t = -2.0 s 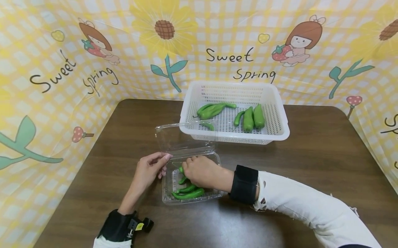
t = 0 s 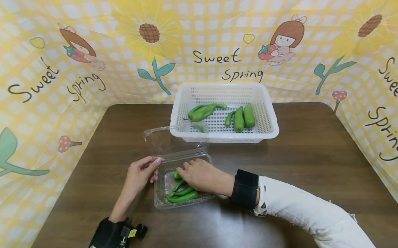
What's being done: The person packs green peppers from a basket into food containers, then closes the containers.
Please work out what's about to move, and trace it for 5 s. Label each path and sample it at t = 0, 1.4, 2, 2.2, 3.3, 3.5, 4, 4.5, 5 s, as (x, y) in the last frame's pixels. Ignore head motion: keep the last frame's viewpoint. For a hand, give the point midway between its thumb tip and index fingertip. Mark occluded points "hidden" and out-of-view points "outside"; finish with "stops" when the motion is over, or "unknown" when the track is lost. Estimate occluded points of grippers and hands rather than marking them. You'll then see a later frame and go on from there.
pair of green peppers: (224, 112) (224, 112) (224, 112) (224, 112) (224, 112) (224, 112) (220, 112) (217, 112) (215, 112)
right hand: (177, 174) (211, 137) (217, 111) (217, 107) (221, 106) (220, 107) (217, 108) (215, 111) (215, 113)

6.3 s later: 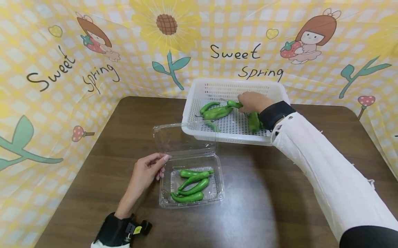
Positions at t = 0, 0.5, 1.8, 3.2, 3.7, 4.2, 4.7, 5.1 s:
pair of green peppers: (236, 105) (239, 101) (243, 101) (234, 124) (216, 139) (202, 152) (195, 168) (192, 178)
right hand: (233, 109) (238, 106) (243, 105) (235, 130) (219, 142) (205, 156) (196, 169) (193, 178)

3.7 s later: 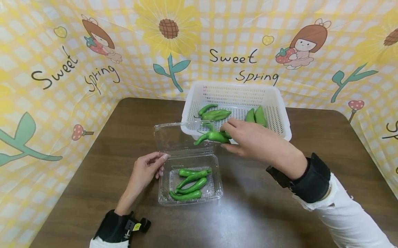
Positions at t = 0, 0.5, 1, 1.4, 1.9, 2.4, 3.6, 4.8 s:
pair of green peppers: (215, 137) (202, 150) (194, 166) (191, 176) (192, 183) (192, 188) (192, 191) (195, 188)
right hand: (218, 141) (204, 154) (195, 167) (192, 176) (192, 182) (193, 186) (193, 187) (194, 178)

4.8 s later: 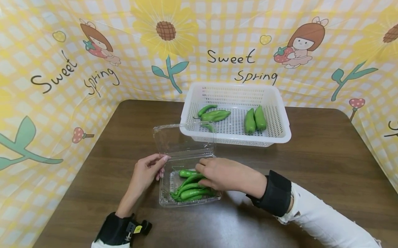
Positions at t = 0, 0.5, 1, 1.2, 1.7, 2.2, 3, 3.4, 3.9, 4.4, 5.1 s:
slender green pepper: (208, 127) (208, 127) (208, 127) (208, 127) (208, 127) (208, 127) (208, 127) (208, 127) (207, 127) (218, 129) (223, 125)
right hand: (193, 179) (202, 163) (216, 137) (216, 130) (210, 118) (207, 114) (205, 129) (204, 130) (203, 127) (208, 127) (213, 125)

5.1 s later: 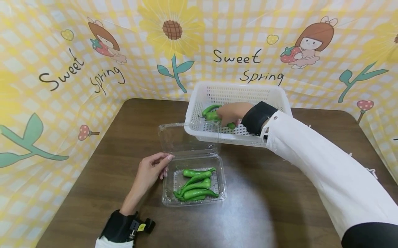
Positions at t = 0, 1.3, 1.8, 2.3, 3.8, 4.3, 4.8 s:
slender green pepper: (228, 125) (235, 119) (243, 125) (240, 139) (199, 173) (190, 177) (188, 180)
right hand: (217, 125) (230, 122) (239, 130) (236, 142) (197, 173) (188, 176) (186, 178)

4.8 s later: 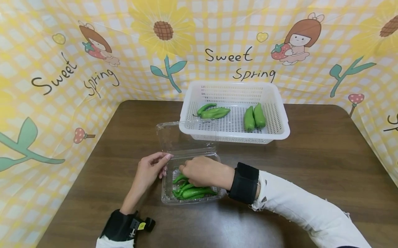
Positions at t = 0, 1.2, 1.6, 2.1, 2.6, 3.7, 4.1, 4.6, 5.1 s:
right hand: (182, 176) (178, 175) (177, 173) (178, 170) (189, 162) (220, 121) (216, 100) (207, 90) (200, 98)

